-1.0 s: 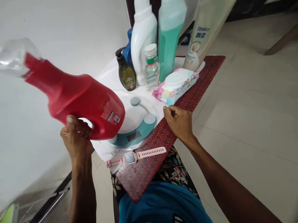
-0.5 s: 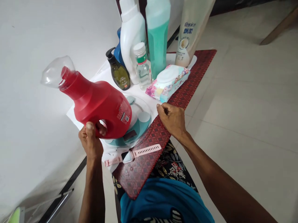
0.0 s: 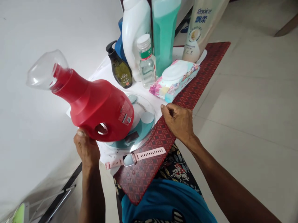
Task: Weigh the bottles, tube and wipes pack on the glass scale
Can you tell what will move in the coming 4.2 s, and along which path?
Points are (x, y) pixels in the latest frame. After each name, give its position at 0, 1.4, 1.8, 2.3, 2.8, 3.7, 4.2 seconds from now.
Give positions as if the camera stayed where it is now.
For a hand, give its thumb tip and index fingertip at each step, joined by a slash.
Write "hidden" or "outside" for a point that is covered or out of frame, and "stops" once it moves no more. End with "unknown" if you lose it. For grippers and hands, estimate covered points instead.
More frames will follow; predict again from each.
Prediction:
red detergent bottle: (95, 107) (101, 46) (102, 54) stops
colorful wet wipes pack: (175, 79) (175, 79) (175, 79) (178, 75) (129, 95) (113, 127) (115, 120)
left hand: (78, 127)/(91, 134) (87, 55)/(100, 65) (139, 68)/(126, 65) (175, 90)/(161, 80) (124, 107)/(115, 101) (78, 137)/(77, 129) (118, 127)/(104, 117)
right hand: (162, 106)/(169, 117) (165, 102)/(172, 114) (166, 102)/(172, 114) (169, 103)/(170, 115) (167, 103)/(169, 117) (163, 105)/(167, 117) (164, 105)/(167, 117)

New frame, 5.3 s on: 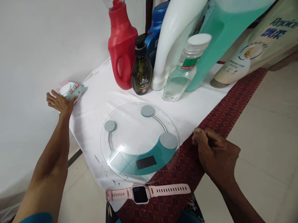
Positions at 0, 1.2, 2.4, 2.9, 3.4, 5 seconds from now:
colorful wet wipes pack: (71, 91) (64, 100) stops
dark olive pump bottle: (142, 69) (124, 65) (123, 128) (68, 108) (66, 89) (69, 83)
small clear water bottle: (183, 71) (183, 71) (183, 71) (183, 71) (183, 71) (163, 68)
left hand: (78, 90)/(59, 90) (146, 83)/(127, 77) (143, 150)/(117, 124) (91, 113)/(70, 108) (80, 93)/(65, 95) (181, 89)/(161, 83)
right hand: (194, 129)/(195, 145) (206, 132)/(212, 150) unknown

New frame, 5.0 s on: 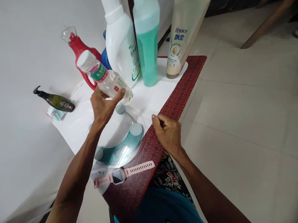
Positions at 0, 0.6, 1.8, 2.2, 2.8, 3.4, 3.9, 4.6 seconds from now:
red detergent bottle: (85, 57) (85, 57) (85, 57) (85, 57) (85, 57) (90, 65) (78, 76) (59, 130)
small clear water bottle: (107, 79) (97, 123) (56, 112) (52, 110) stops
left hand: (124, 90)/(115, 88) (105, 131)/(96, 125) (74, 115)/(61, 116) (72, 104)/(63, 105) (64, 106)/(52, 112) (90, 71)/(91, 81) (79, 80)/(79, 93) (71, 133)/(70, 147)
right hand: (153, 116)/(161, 129) (149, 117)/(155, 130) (150, 118)/(154, 129) (149, 117)/(154, 129) (148, 116)/(154, 129) (150, 115)/(156, 129) (151, 115)/(157, 129) (149, 117)/(154, 129)

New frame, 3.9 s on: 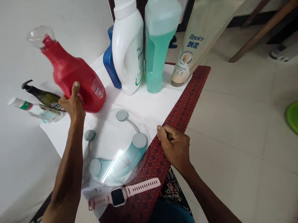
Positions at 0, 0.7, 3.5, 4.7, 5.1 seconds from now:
red detergent bottle: (74, 76) (51, 150) (51, 72) stops
white detergent jug: (128, 48) (128, 48) (130, 46) (63, 144) (64, 147)
left hand: (75, 80)/(75, 95) (64, 152)/(61, 167) (121, 50)/(120, 68) (18, 180)/(42, 182) outside/(49, 183)

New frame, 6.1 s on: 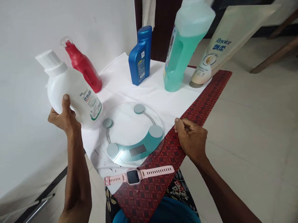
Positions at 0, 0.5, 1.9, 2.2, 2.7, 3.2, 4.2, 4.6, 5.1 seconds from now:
white detergent jug: (73, 94) (72, 85) (69, 81) stops
blue plastic bottle: (141, 57) (141, 57) (140, 57) (120, 93) (122, 109) (123, 109) (72, 115) (81, 99) (89, 90)
pink smartwatch: (133, 177) (133, 177) (133, 177) (133, 177) (133, 177) (133, 177) (132, 177) (134, 179) (132, 186)
left hand: (66, 95)/(67, 109) (66, 81)/(67, 91) (134, 66)/(124, 69) (116, 106)/(104, 105) (122, 130)/(108, 119) (121, 136)/(104, 120) (74, 122)/(67, 126) (84, 105)/(76, 109) unknown
right hand: (175, 119)/(178, 133) (176, 119)/(179, 133) (182, 119)/(189, 133) (180, 120)/(186, 135) (174, 120)/(176, 133) (142, 181)/(144, 180) (136, 180)/(135, 171) (134, 180)/(135, 171) (137, 177)/(136, 178)

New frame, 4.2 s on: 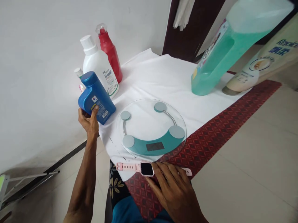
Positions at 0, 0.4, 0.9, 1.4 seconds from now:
blue plastic bottle: (96, 99) (106, 86) (120, 76) (120, 76)
tall bottle of green liquid: (228, 48) (228, 48) (228, 48) (240, 30)
pink smartwatch: (147, 168) (147, 171) (146, 177) (138, 160)
left hand: (98, 106)/(90, 109) (108, 92)/(99, 95) unknown
right hand: (151, 172)/(151, 164) (148, 172)/(149, 164) (152, 170)/(151, 170) (142, 169)/(139, 163)

